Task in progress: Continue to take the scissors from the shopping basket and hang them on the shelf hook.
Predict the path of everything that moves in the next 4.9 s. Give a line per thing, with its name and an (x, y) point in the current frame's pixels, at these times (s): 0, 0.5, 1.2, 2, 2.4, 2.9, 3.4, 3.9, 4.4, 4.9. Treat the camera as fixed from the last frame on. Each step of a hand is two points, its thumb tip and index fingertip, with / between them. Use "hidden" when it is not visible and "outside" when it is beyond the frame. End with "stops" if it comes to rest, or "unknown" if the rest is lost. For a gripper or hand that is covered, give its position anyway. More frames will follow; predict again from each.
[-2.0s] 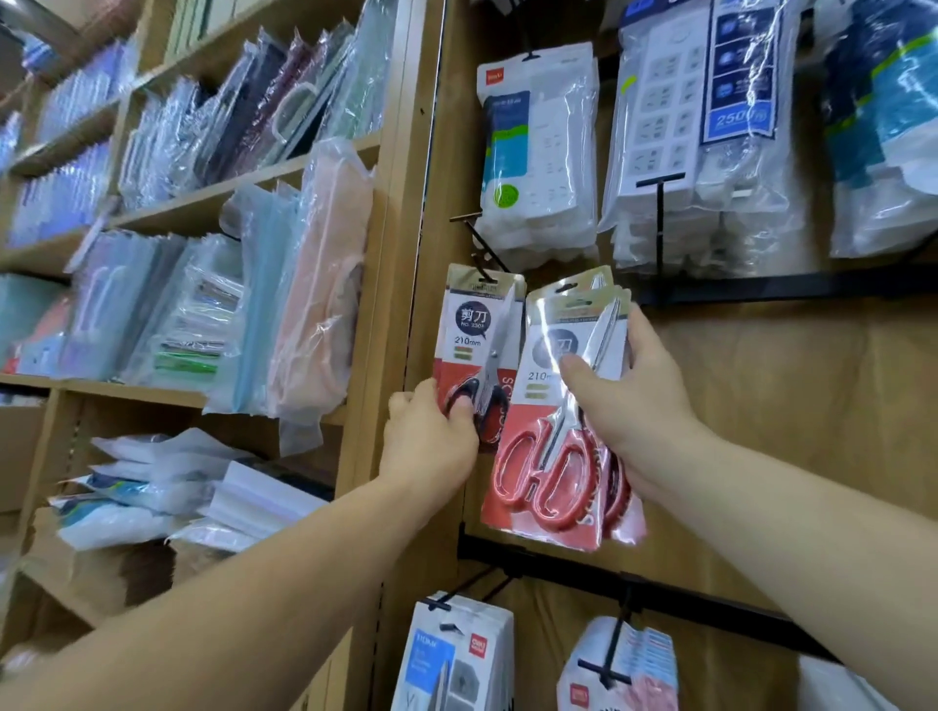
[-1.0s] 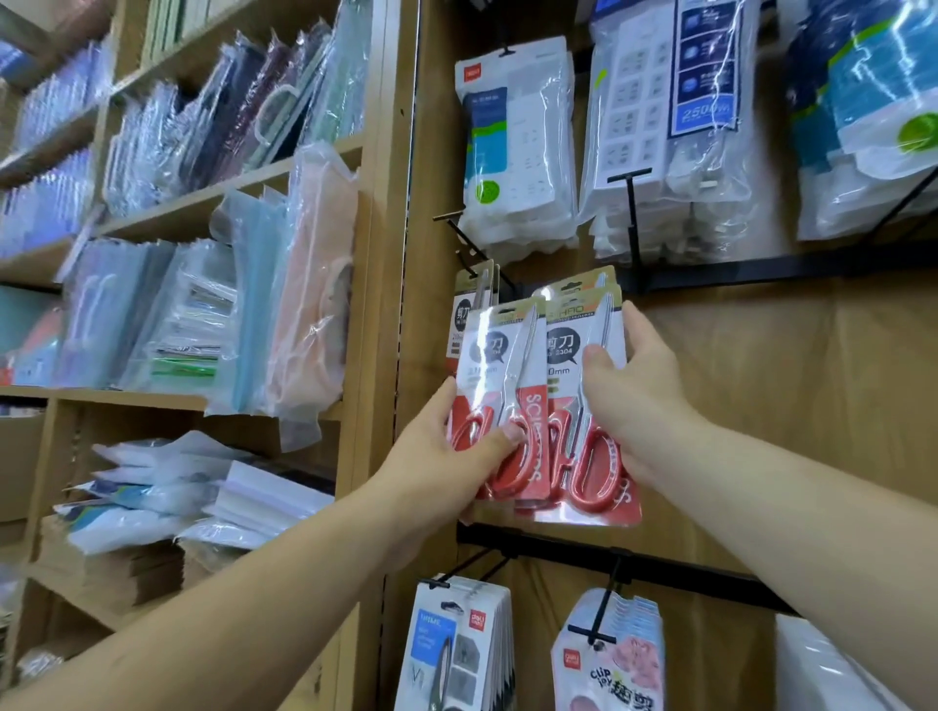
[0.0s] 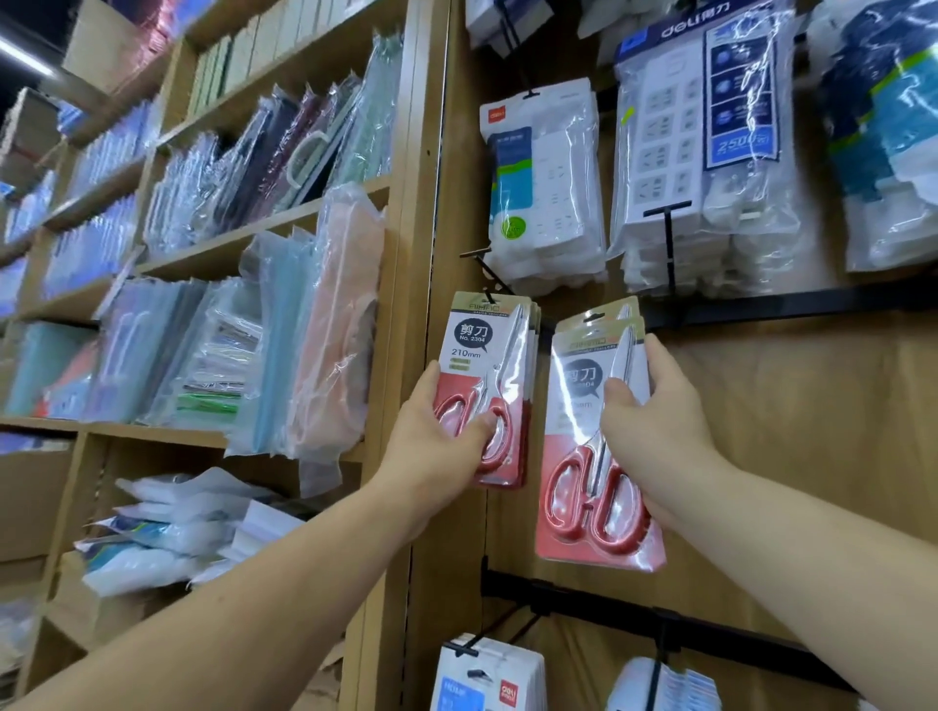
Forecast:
red-handled scissors pack: (485, 387) (468, 336) (479, 381) (479, 385) (482, 386) (484, 382) (477, 358) hidden hidden hidden
red-handled scissors pack: (594, 440) (599, 450) (587, 423) (574, 432) (579, 433) (575, 441) (533, 431) (477, 374) (493, 381) (480, 387)
red-handled scissors pack: hidden hidden hidden hidden hidden hidden (604, 412) (585, 409) (583, 420) (562, 407)
left hand: (493, 416)/(455, 362) (492, 375)/(436, 303) (494, 410)/(428, 343) (491, 405)/(449, 357) (502, 428)/(458, 364) (493, 405)/(480, 400) (562, 493)/(529, 426) (499, 407)/(422, 338) (506, 420)/(439, 347) (502, 419)/(440, 359)
right hand: (612, 383)/(618, 334) (612, 384)/(619, 330) (609, 362)/(631, 303) (591, 367)/(607, 315) (590, 365)/(598, 314) (587, 377)/(595, 337) (608, 389)/(618, 334) (606, 380)/(627, 324) (602, 388)/(625, 330) (576, 376)/(596, 317)

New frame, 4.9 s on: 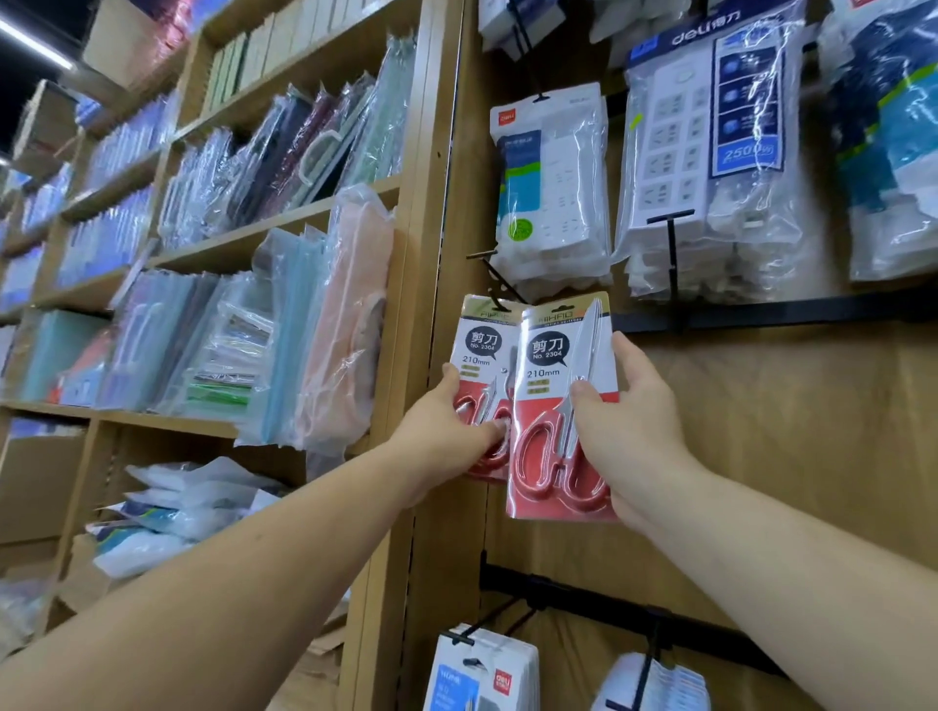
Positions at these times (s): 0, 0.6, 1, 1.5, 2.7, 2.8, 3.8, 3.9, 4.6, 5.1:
red-handled scissors pack: (563, 408) (542, 405) (487, 372) (485, 390) hidden hidden hidden hidden hidden hidden
left hand: (504, 418)/(446, 358) (538, 472)/(512, 414) (481, 411)/(435, 355) (478, 418)/(440, 375) outside outside unknown
right hand: (576, 378)/(598, 321) (558, 385)/(578, 329) (501, 359)/(503, 318) (497, 375)/(505, 355) outside unknown

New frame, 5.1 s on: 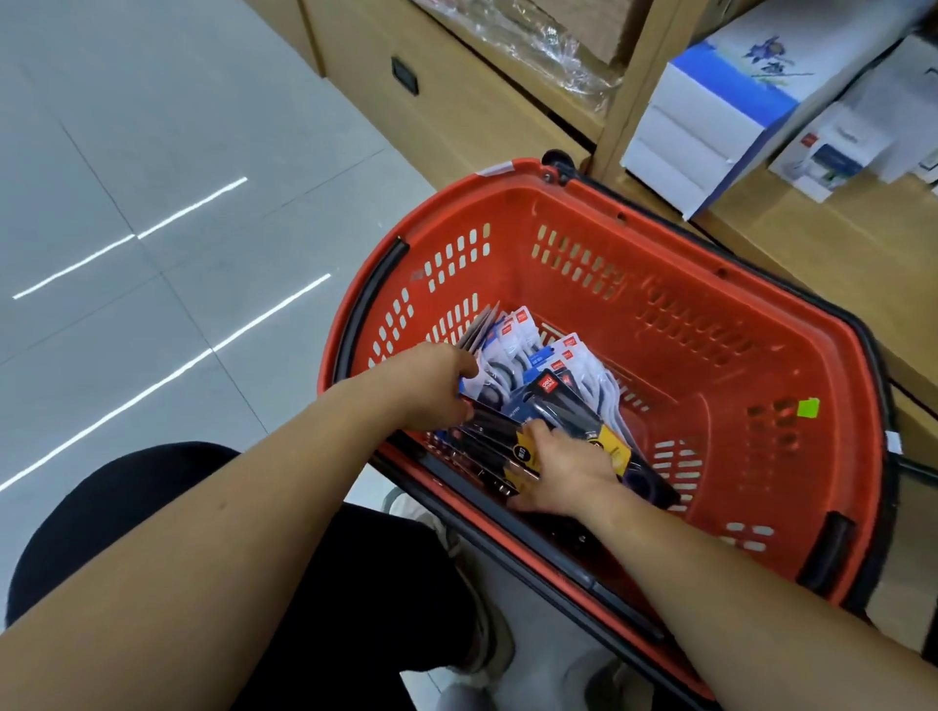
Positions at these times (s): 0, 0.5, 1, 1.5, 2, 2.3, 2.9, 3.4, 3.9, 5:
dark scissors in blue and yellow pack: hidden hidden (546, 369) (626, 297) (779, 265) outside hidden hidden hidden hidden
dark scissors in blue and yellow pack: hidden hidden (605, 394) (688, 347) outside outside hidden hidden hidden hidden
left hand: (471, 406)/(474, 364) (471, 403)/(487, 375) (485, 388)/(475, 384) (633, 367)/(589, 344) (712, 340)/(749, 281) outside unknown
right hand: (505, 503)/(530, 426) (543, 504)/(548, 467) (599, 430)/(598, 414) (674, 357)/(656, 338) outside outside unknown

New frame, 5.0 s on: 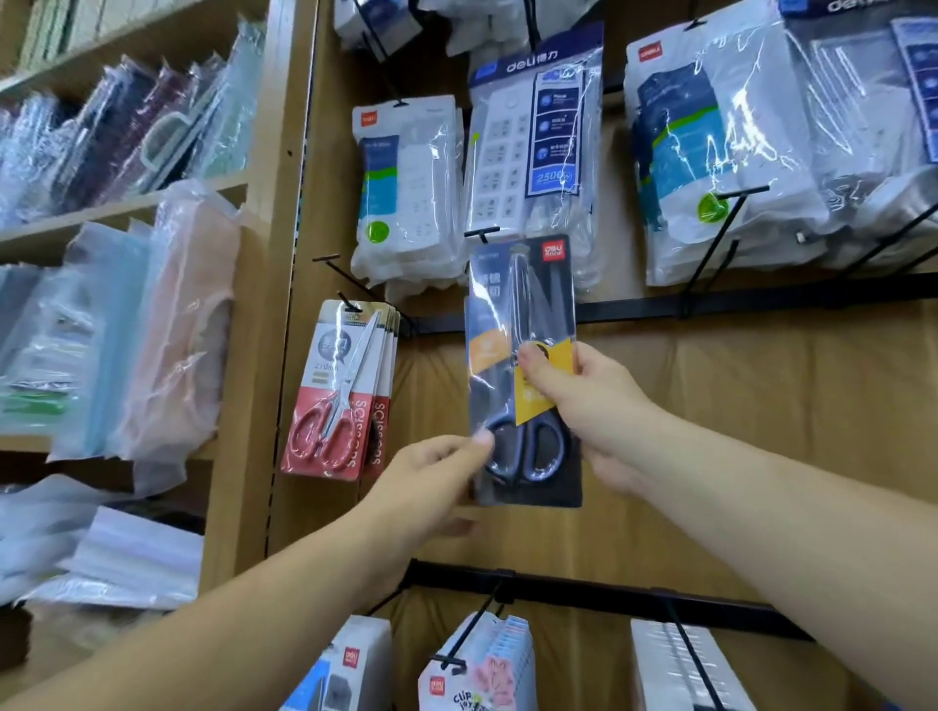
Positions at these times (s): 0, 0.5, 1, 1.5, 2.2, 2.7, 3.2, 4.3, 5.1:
dark scissors in blue and yellow pack: (523, 372) (508, 414) (492, 381) (496, 394) hidden hidden hidden hidden hidden
left hand: (489, 436)/(500, 457) (472, 474)/(484, 464) (458, 426)/(467, 408) (469, 439)/(460, 420) outside unknown
right hand: (518, 345)/(518, 360) (487, 389)/(501, 378) (473, 359)/(485, 366) (505, 399)/(520, 387) outside unknown

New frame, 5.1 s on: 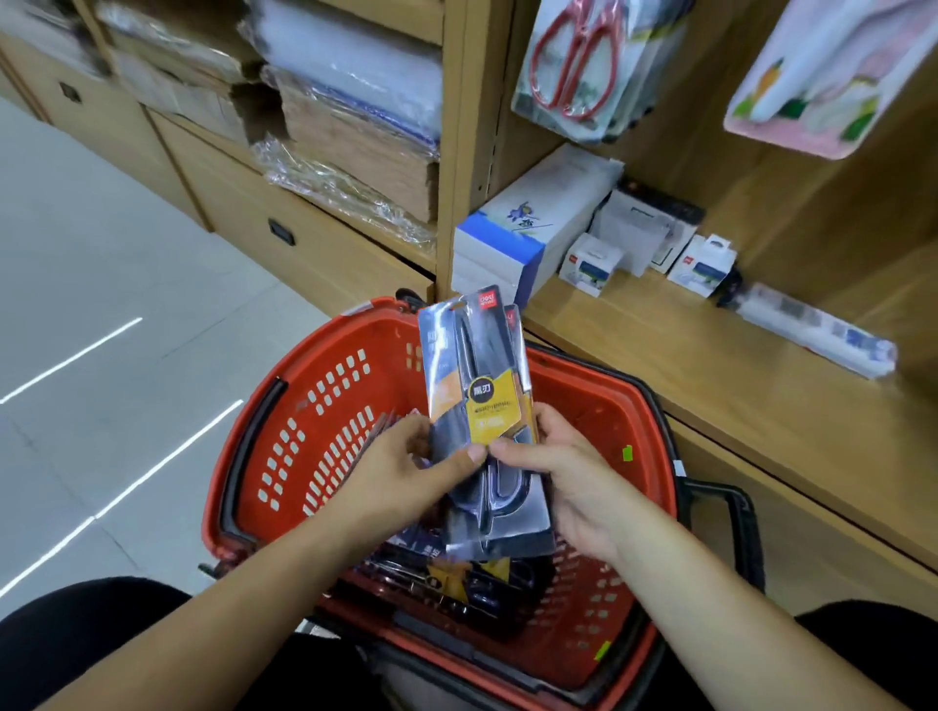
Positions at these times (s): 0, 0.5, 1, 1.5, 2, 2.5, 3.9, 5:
dark scissors in blue and yellow pack: (481, 422) (604, 343) (905, 103) hidden hidden hidden hidden hidden
dark scissors in blue and yellow pack: (517, 418) (665, 355) outside outside hidden hidden hidden hidden
left hand: (484, 448)/(459, 448) (606, 397)/(588, 351) (827, 206)/(856, 82) unknown
right hand: (486, 454)/(491, 418) (670, 350)/(667, 339) outside unknown

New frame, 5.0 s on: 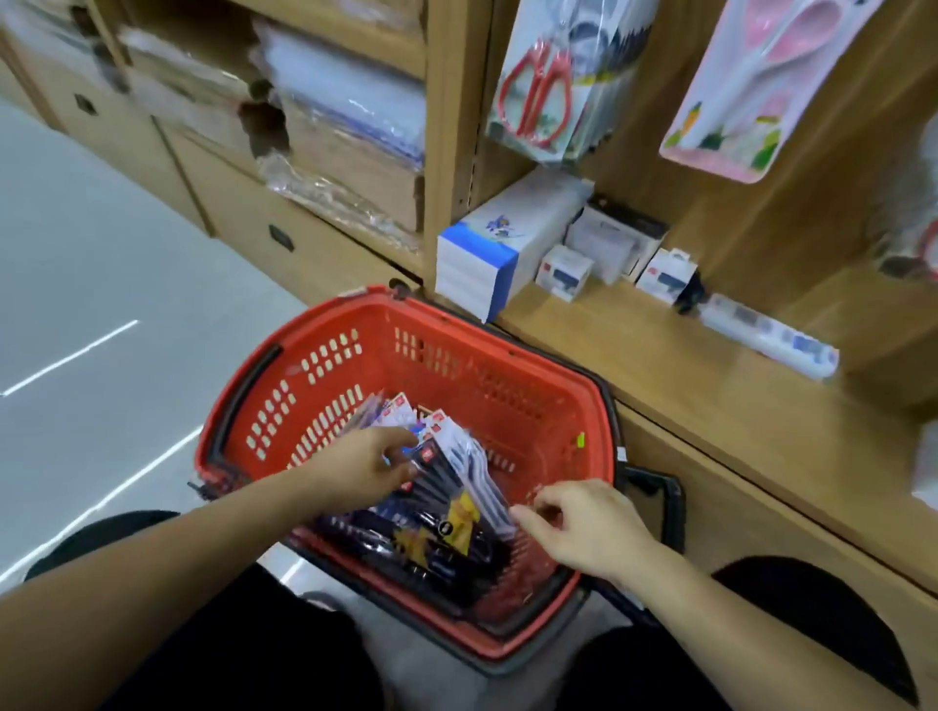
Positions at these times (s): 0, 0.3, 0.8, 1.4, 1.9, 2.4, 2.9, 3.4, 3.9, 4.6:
dark scissors in blue and yellow pack: hidden hidden hidden (404, 522) (397, 432) (442, 374) (555, 328) (897, 126) hidden hidden
bunch of dark scissors in blue and yellow packs: hidden hidden hidden (426, 531) (440, 458) (483, 392) (633, 397) outside outside hidden
left hand: (408, 470)/(410, 453) (385, 486)/(379, 485) (368, 485)/(377, 465) (368, 482)/(373, 467) (388, 431)/(346, 476) (463, 393)/(456, 367) (564, 364)/(557, 305) outside/(879, 86) unknown
right hand: (513, 504)/(549, 530) (480, 501)/(535, 530) (411, 573)/(448, 512) (424, 562)/(432, 515) (437, 455)/(436, 434) (469, 393)/(472, 341) (622, 322)/(628, 281) outside unknown

